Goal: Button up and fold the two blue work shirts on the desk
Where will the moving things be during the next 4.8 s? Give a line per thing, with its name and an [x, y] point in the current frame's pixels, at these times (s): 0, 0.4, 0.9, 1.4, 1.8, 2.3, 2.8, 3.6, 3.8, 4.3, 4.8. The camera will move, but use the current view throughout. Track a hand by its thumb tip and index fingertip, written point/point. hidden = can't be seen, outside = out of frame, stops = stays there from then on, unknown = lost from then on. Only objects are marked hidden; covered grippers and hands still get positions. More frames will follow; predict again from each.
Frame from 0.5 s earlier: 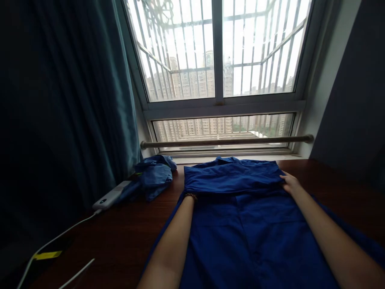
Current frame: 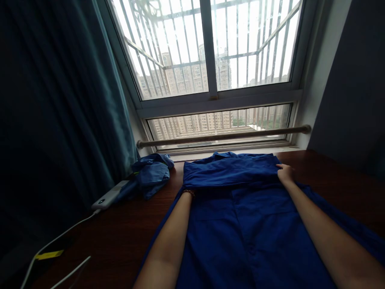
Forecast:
right hand: [279, 169]/[275, 164] [261, 165]/[259, 161] [253, 174]/[254, 168] [258, 172]/[260, 167] [258, 173]/[260, 168] [233, 181]/[233, 174] stops

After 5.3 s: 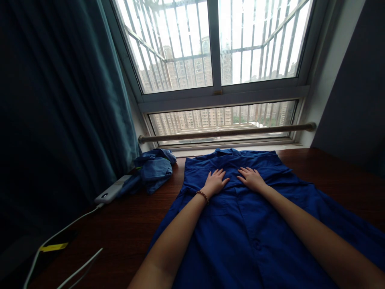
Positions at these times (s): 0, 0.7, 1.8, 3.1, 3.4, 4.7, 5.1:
dark blue work shirt: [243, 215] [243, 215] [241, 210] [242, 175] [249, 196] [257, 204] [258, 205]
right hand: [238, 177]/[238, 170] [238, 177]/[238, 170] [263, 166]/[267, 161] [292, 107]/[290, 108] [306, 172]/[302, 165] [342, 195]/[337, 188] [348, 209]/[345, 200]

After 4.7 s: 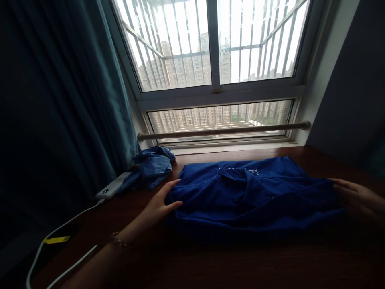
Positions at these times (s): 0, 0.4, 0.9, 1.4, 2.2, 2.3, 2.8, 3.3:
left hand: [180, 200]/[180, 181] [182, 199]/[184, 195] [236, 184]/[239, 187] [215, 198]/[215, 203] [238, 214]/[242, 195] [233, 211]/[236, 192] [177, 195]/[177, 204] [186, 209]/[185, 208]
right hand: [330, 188]/[326, 182] [335, 201]/[333, 194] [250, 197]/[247, 190] [255, 199]/[256, 196] [251, 205]/[246, 186] [254, 203]/[248, 184] [319, 192]/[319, 197] [341, 226]/[335, 214]

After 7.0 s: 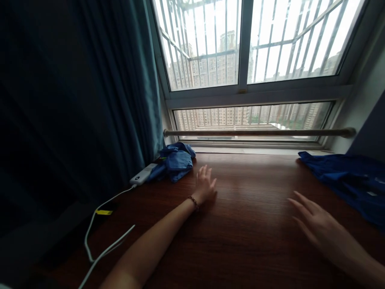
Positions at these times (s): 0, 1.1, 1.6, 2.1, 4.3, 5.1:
light blue work shirt with neon stripes: [176, 161] [250, 204] [259, 201] [261, 188] [247, 196] [248, 201]
left hand: [214, 180]/[211, 169] [249, 225]/[253, 225] [233, 198]/[231, 197] [183, 168]/[184, 169] [202, 167]/[200, 160] [218, 180]/[217, 185]

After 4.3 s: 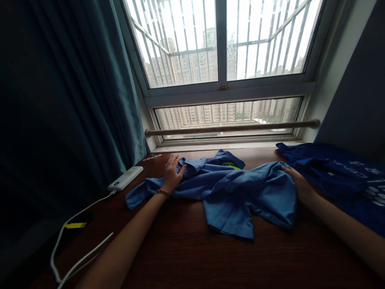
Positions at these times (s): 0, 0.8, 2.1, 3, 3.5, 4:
light blue work shirt with neon stripes: [232, 189] [232, 194] [236, 219] [235, 222] [252, 220] [274, 218]
left hand: [185, 166]/[183, 159] [202, 176]/[201, 182] [230, 232]/[228, 247] [202, 189]/[192, 183] unknown
right hand: [281, 169]/[279, 167] [274, 178]/[270, 171] [275, 176]/[263, 186] [284, 173]/[282, 177] unknown

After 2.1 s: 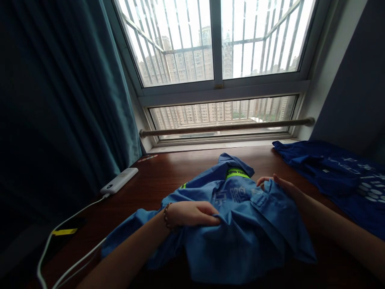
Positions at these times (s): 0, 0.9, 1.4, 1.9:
light blue work shirt with neon stripes: [232, 221] [232, 223] [248, 221] [270, 218]
left hand: [225, 235]/[223, 251] [197, 190]/[188, 184] unknown
right hand: [270, 176]/[259, 185] [280, 172]/[278, 176] unknown

